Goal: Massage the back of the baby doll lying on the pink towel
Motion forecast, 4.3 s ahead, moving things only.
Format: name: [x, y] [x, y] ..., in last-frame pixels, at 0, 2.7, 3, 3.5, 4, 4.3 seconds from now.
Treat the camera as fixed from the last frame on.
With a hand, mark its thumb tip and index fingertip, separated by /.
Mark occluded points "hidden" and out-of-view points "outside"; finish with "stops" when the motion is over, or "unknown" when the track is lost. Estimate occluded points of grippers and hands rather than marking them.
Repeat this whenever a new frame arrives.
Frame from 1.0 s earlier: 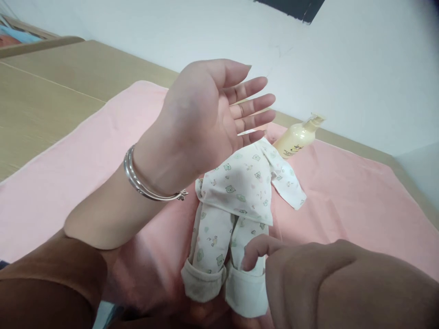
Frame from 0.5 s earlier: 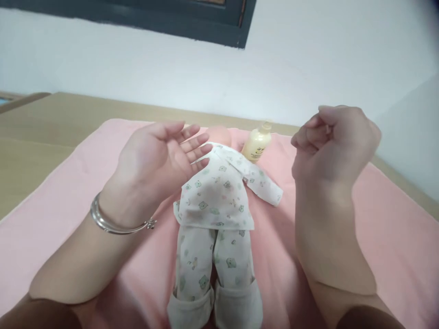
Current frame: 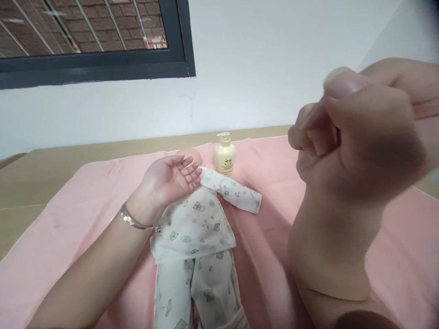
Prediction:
left hand: [186, 163]/[187, 159] [146, 166]/[134, 169] [147, 171]/[128, 183] [145, 175]/[122, 195] [169, 190]/[145, 209] [147, 169]/[148, 176]
right hand: [311, 81]/[316, 140] [151, 200]/[121, 215] [145, 207]/[127, 235] [151, 203]/[119, 208] [159, 198]/[135, 208] [125, 232]/[95, 197]

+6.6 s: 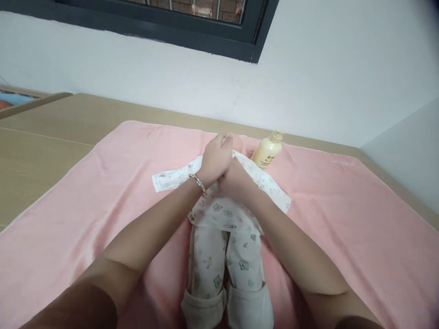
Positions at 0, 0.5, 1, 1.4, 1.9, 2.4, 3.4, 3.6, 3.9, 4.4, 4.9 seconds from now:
left hand: [229, 135]/[231, 140] [222, 153]/[226, 156] [217, 156]/[221, 154] [217, 155]/[221, 155] [219, 159]/[223, 157] [223, 162]/[223, 169] [226, 159]/[220, 166] [226, 162]/[220, 166] [225, 163]/[221, 170] [224, 155]/[219, 163] [226, 161]/[221, 170]
right hand: [219, 171]/[212, 165] [221, 175]/[214, 174] [224, 175]/[229, 157] [231, 162]/[234, 150] [230, 163]/[231, 151] [230, 171]/[228, 158] [229, 173]/[232, 163] [233, 163]/[234, 157] [234, 166]/[234, 161] [231, 164]/[229, 153] [231, 168]/[232, 158]

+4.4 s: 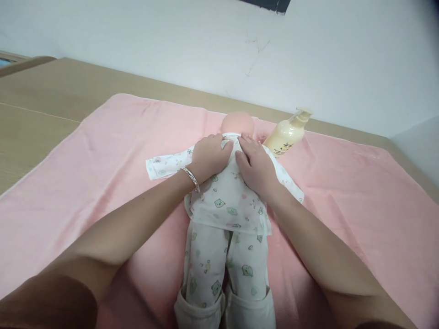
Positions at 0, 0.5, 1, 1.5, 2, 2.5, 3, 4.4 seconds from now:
left hand: [229, 140]/[222, 150] [232, 148]/[225, 158] [238, 160]/[233, 145] [228, 151]/[222, 152] [224, 137]/[216, 151] [224, 138]/[217, 151] [224, 140]/[217, 151] [234, 156]/[226, 157]
right hand: [238, 151]/[236, 138] [238, 157]/[239, 144] [244, 144]/[240, 146] [241, 149]/[243, 144] [240, 158]/[239, 156] [240, 151]/[239, 152] [241, 151]/[241, 150] [243, 152]/[244, 157]

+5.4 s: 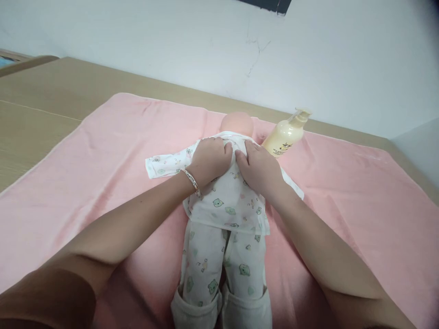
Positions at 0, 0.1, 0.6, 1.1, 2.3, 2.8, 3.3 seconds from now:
left hand: [224, 148]/[221, 156] [224, 147]/[221, 156] [231, 162]/[229, 163] [233, 154]/[228, 157] [226, 147]/[225, 153] [230, 144]/[237, 136] [292, 61]/[298, 77]
right hand: [238, 150]/[240, 152] [238, 151]/[240, 152] [240, 152]/[243, 153] [242, 152]/[244, 157] [238, 163]/[230, 143] [269, 143]/[259, 114] [299, 121]/[294, 95]

